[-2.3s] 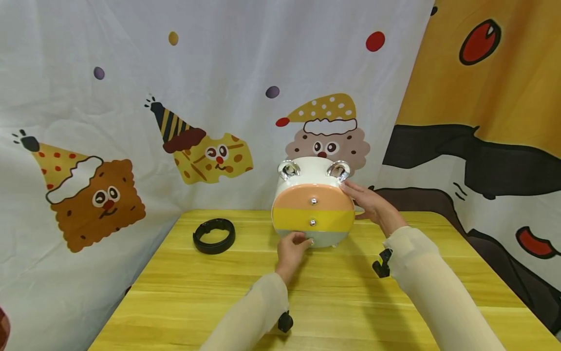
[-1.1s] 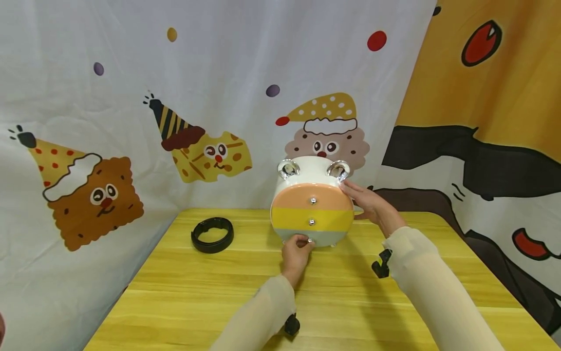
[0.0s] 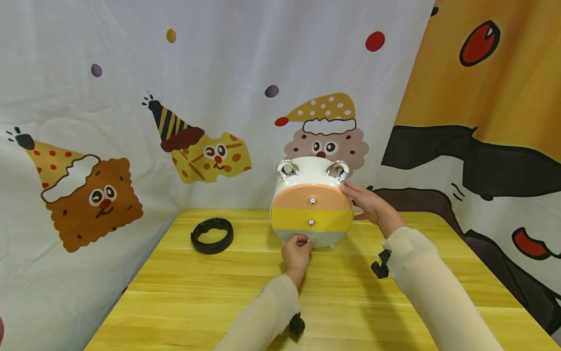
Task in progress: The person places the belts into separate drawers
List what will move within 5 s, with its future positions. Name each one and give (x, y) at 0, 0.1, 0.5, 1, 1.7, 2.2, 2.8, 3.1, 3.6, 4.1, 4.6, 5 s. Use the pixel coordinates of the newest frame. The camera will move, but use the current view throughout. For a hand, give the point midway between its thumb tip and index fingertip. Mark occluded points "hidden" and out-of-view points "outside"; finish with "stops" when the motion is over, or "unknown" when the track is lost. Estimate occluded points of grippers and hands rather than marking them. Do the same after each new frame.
grey-green drawer with silver knob: (311, 238) (311, 238) (312, 238) (312, 238) (311, 240) (311, 242) (312, 245) (312, 247) (313, 249) (314, 252) stops
left hand: (313, 241) (313, 241) (313, 242) (314, 240) (314, 245) (314, 250) (315, 256) (315, 259) (316, 264) (316, 270) (317, 275) (317, 277)

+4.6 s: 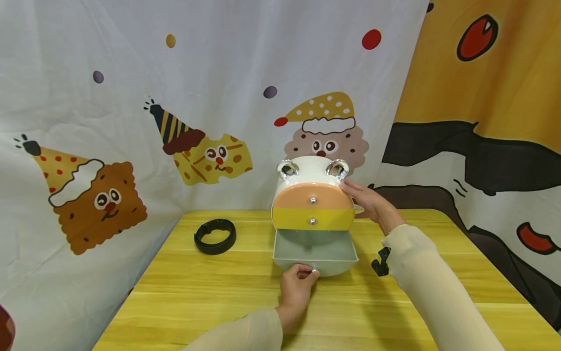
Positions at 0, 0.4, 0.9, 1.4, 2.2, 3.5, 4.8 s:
left hand: (318, 273) (319, 276) (317, 277) (304, 269) (275, 252) (233, 234) (205, 236)

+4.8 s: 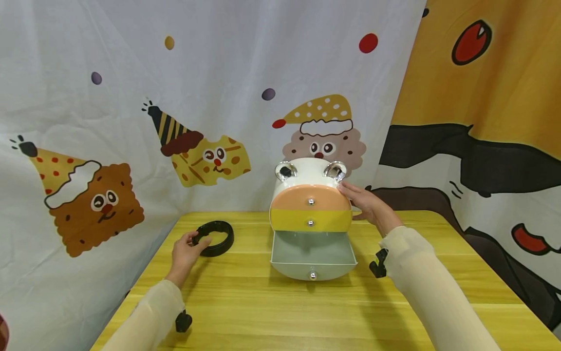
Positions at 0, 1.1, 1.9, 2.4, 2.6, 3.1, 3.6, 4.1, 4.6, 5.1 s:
coiled black belt: (214, 239) (213, 239) (213, 239) (214, 239) (214, 239) (214, 239) (215, 239) (220, 239) (226, 235) (238, 232)
left hand: (203, 237) (204, 242) (207, 245) (209, 247) (209, 248) (211, 250) (211, 250) (214, 249) (219, 246) (228, 244)

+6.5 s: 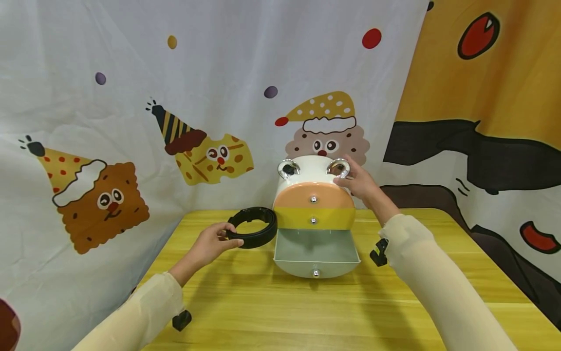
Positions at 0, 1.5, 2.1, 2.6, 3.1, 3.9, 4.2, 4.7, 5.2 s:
coiled black belt: (252, 228) (269, 227) (284, 234) (294, 241) (301, 246) (308, 248) (310, 248) (312, 247) (314, 246)
left hand: (240, 240) (254, 239) (267, 244) (279, 249) (287, 252) (296, 253) (299, 253) (303, 252) (306, 251)

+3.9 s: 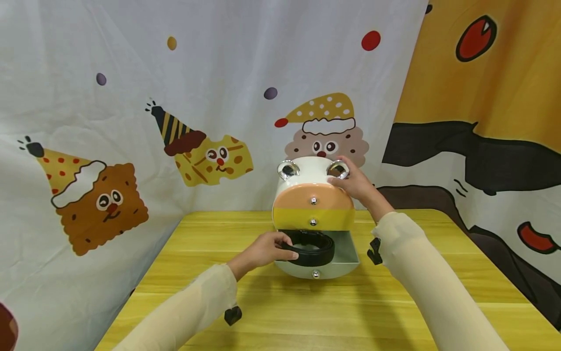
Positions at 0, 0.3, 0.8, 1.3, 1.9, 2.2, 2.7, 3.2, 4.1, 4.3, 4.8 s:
left hand: (296, 254) (298, 254) (303, 253) (306, 252) (307, 253) (307, 245) (303, 239) (299, 240) (304, 260) (307, 267) (314, 276)

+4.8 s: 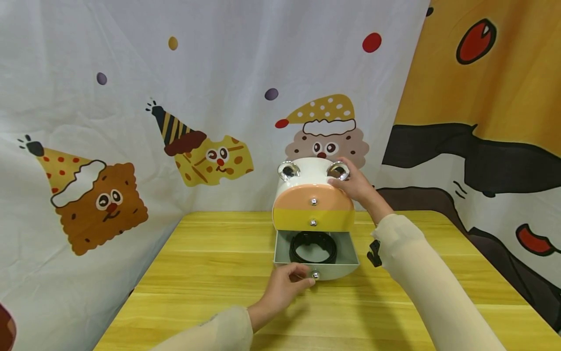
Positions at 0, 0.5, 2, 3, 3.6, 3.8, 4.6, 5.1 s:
grey-green drawer with silver knob: (316, 264) (316, 264) (316, 263) (316, 260) (315, 255) (315, 254) (314, 249) (314, 247)
left hand: (314, 277) (317, 279) (319, 279) (319, 273) (318, 267) (318, 265) (317, 259) (316, 256)

